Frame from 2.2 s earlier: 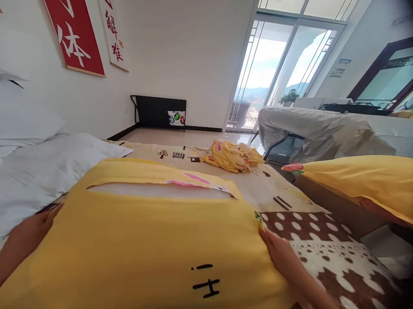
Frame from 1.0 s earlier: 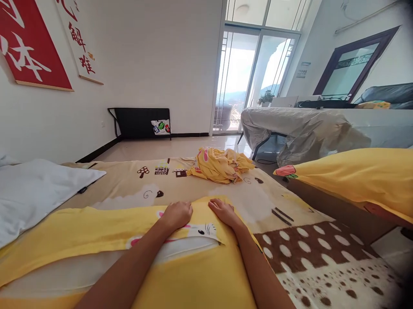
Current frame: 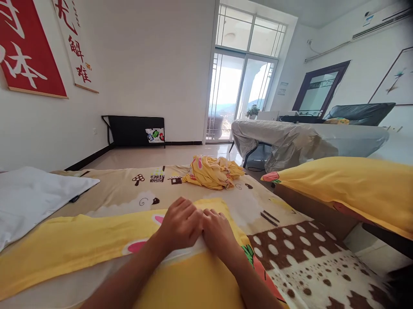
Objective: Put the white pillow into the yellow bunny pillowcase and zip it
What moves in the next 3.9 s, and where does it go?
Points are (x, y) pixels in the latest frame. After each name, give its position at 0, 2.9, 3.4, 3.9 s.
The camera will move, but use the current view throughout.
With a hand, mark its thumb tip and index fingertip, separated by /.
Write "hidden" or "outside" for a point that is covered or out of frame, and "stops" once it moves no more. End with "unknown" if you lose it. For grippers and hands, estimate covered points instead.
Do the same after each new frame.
right hand: (204, 223)/(199, 226) (220, 216)/(212, 201) (219, 216)/(210, 210) (216, 216)/(211, 206)

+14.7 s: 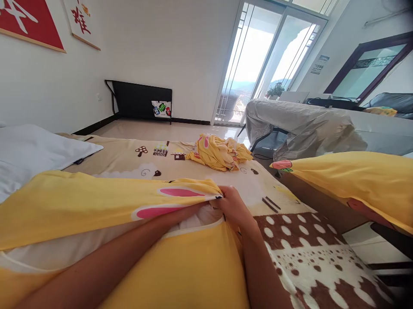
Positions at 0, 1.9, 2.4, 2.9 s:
pillow in yellow bunny pillowcase: (129, 240) (108, 283) outside hidden
right hand: (215, 200)/(217, 202) (284, 148)/(277, 128) (361, 156)/(334, 106) unknown

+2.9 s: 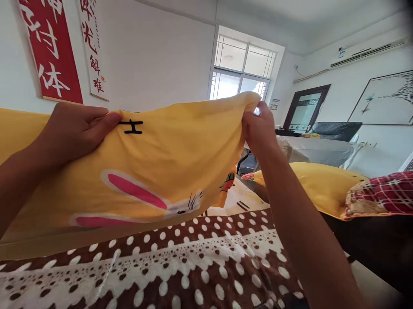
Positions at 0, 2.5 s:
pillow in yellow bunny pillowcase: (126, 180) (129, 203)
right hand: (239, 109)/(235, 107) (207, 126)/(208, 131)

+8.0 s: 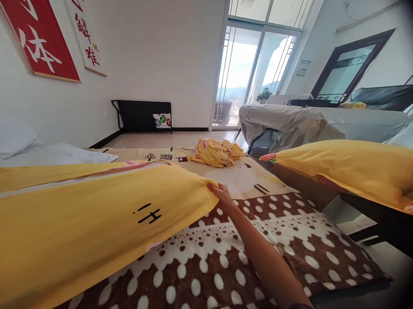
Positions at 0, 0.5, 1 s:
pillow in yellow bunny pillowcase: (97, 219) (105, 226) (112, 230)
right hand: (203, 189)/(201, 191) (215, 208)/(218, 210) (209, 190)/(212, 197)

